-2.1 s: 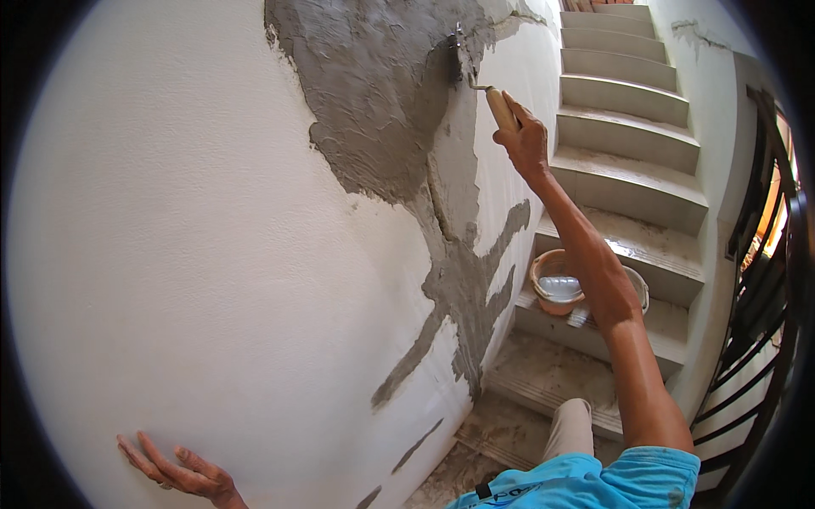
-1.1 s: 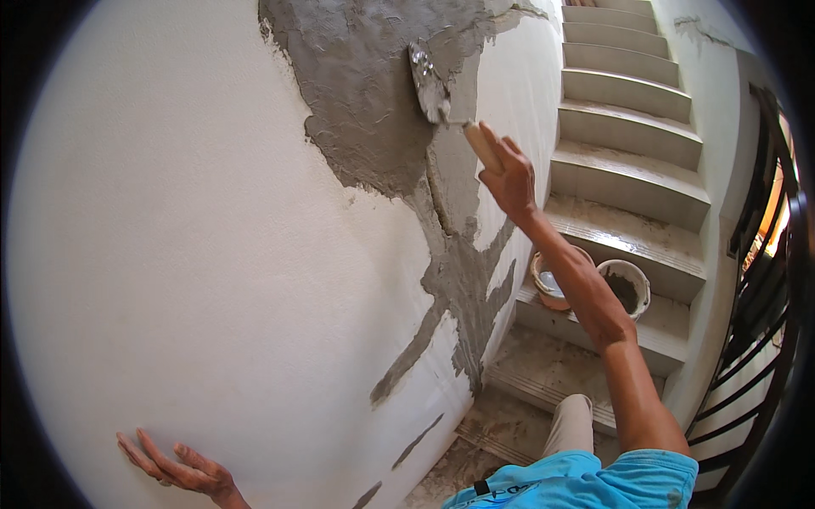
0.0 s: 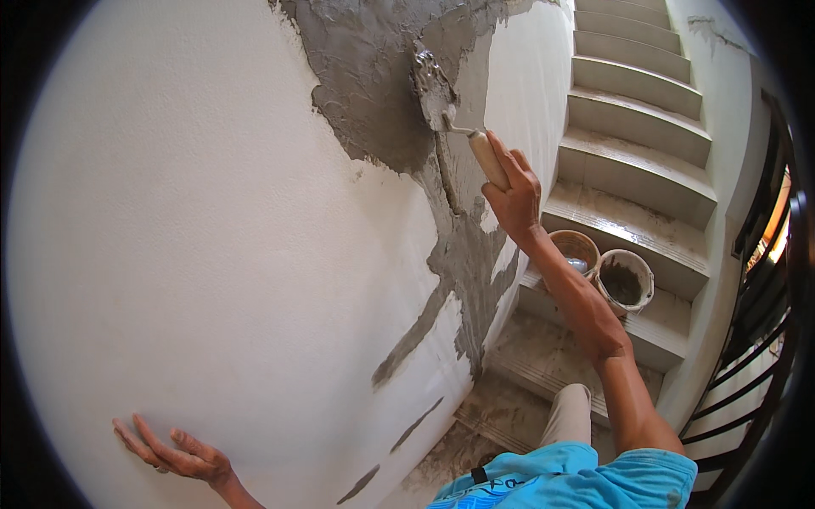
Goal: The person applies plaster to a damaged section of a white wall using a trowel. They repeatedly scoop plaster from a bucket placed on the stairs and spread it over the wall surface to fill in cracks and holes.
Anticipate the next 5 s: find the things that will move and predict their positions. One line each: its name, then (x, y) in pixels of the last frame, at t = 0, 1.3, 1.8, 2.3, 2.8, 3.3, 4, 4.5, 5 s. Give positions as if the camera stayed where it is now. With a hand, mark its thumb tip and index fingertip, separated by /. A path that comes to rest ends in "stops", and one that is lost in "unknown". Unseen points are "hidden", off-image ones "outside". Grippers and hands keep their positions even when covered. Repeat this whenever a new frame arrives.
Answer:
metal trowel with wooden handle: (441, 109) (428, 122) (403, 130) (433, 110) (414, 106) (418, 97) (443, 93) (453, 103) (458, 133)
right hand: (494, 188)/(491, 137) (481, 201)/(481, 150) (476, 191)/(459, 153) (493, 181)/(483, 137) (487, 170)/(466, 133) (489, 166)/(473, 121) (493, 167)/(488, 117) (500, 179)/(498, 130) (502, 205)/(501, 158)

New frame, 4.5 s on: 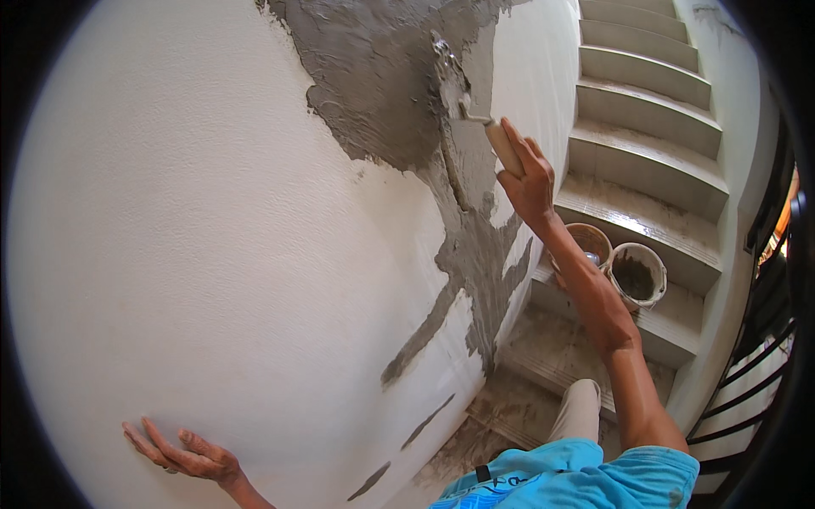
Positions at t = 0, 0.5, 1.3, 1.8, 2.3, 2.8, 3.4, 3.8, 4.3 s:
metal trowel with wooden handle: (457, 97) (464, 127) (434, 123) (431, 128) (420, 123) (383, 98) (374, 83) (373, 44) (388, 36)
right hand: (508, 174)/(504, 123) (512, 200)/(509, 152) (496, 197)/(487, 151) (488, 211)/(482, 160) (483, 210)/(477, 153) (468, 175)/(450, 119) (466, 156)/(443, 97) (463, 119)/(439, 63) (482, 121)/(459, 57)

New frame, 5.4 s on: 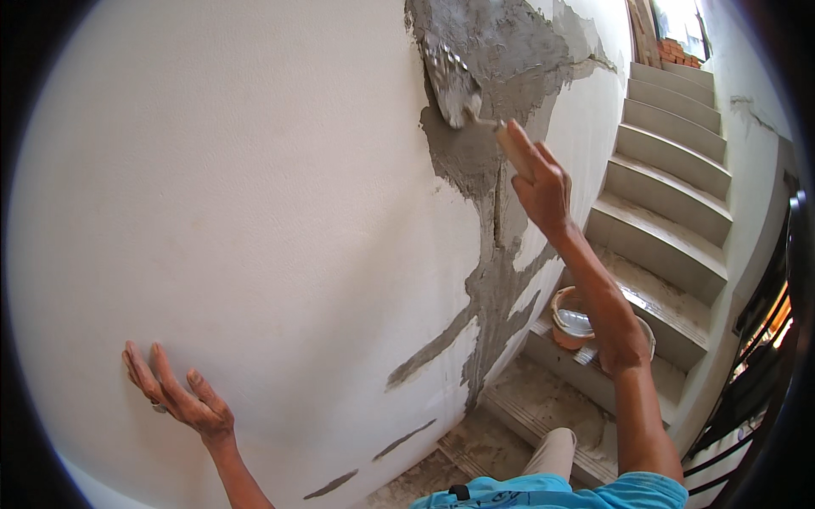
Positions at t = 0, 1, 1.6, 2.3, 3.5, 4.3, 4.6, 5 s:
metal trowel with wooden handle: (460, 103) (455, 156) (442, 162) (457, 153) (460, 112) (454, 89) (490, 84) (486, 78)
right hand: (523, 178)/(512, 126) (514, 230)/(507, 186) (506, 231)/(495, 193) (506, 227)/(498, 188) (512, 192)/(507, 143) (514, 166)/(504, 118) (533, 164)/(524, 116) (533, 150)/(522, 106)

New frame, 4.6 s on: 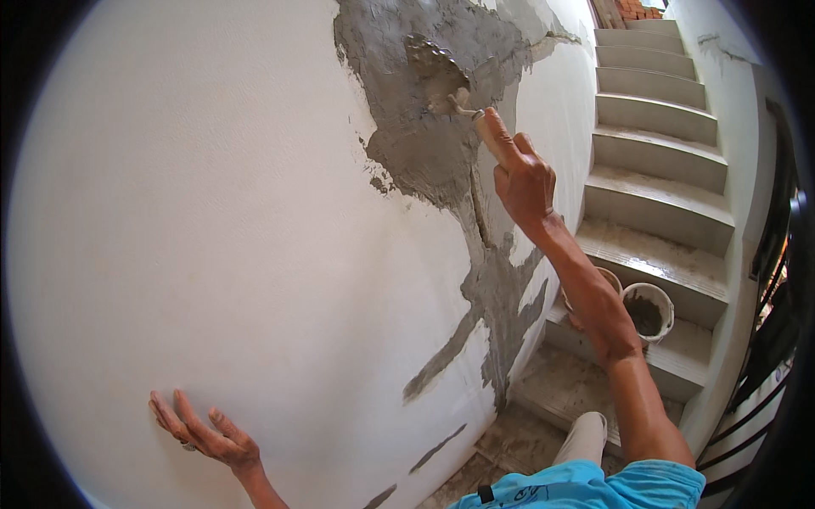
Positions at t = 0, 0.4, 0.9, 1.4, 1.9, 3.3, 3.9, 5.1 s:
metal trowel with wooden handle: (444, 89) (440, 84) (478, 95) (422, 86) (418, 79) (460, 103) (423, 68) (451, 68)
right hand: (505, 158)/(483, 113) (504, 144)/(480, 104) (525, 161)/(511, 113) (493, 153)/(470, 106) (494, 139)/(469, 97) (512, 174)/(498, 123) (490, 136)/(470, 84) (505, 138)/(489, 84)

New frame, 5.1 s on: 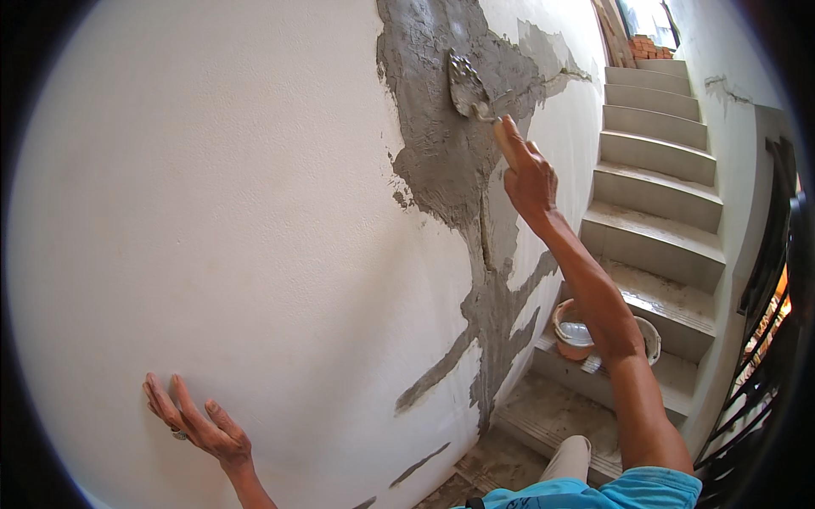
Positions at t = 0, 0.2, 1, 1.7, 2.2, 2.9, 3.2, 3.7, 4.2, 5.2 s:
metal trowel with wooden handle: (472, 98) (478, 89) (443, 91) (458, 107) (477, 109) (461, 124) (469, 135) (457, 197) (441, 218) (427, 195)
right hand: (515, 170)/(506, 117) (519, 162)/(515, 109) (501, 160)/(488, 110) (509, 176)/(500, 128) (511, 181)/(509, 132) (513, 193)/(500, 148) (520, 200)/(510, 152) (522, 238)/(506, 205) (507, 249)/(492, 220) (498, 236)/(483, 211)

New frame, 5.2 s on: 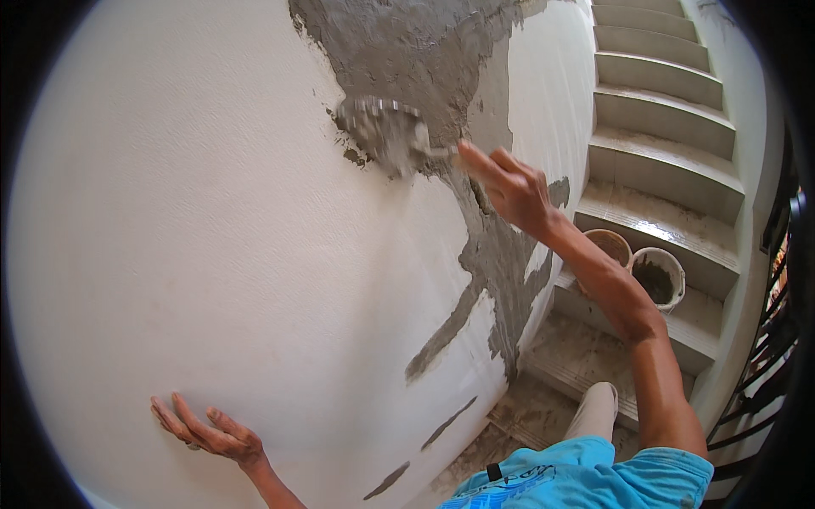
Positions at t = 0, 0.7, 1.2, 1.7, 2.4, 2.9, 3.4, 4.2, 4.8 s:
metal trowel with wooden handle: (397, 143) (414, 169) (415, 163) (400, 143) (451, 186) (432, 182) (488, 153) (453, 127) (449, 99)
right hand: (490, 175)/(463, 150) (497, 196)/(475, 174) (496, 194)/(474, 172) (491, 177)/(467, 152) (521, 222)/(503, 195) (503, 240)/(484, 202) (520, 225)/(521, 178) (503, 209)/(498, 159) (497, 180)/(493, 128)

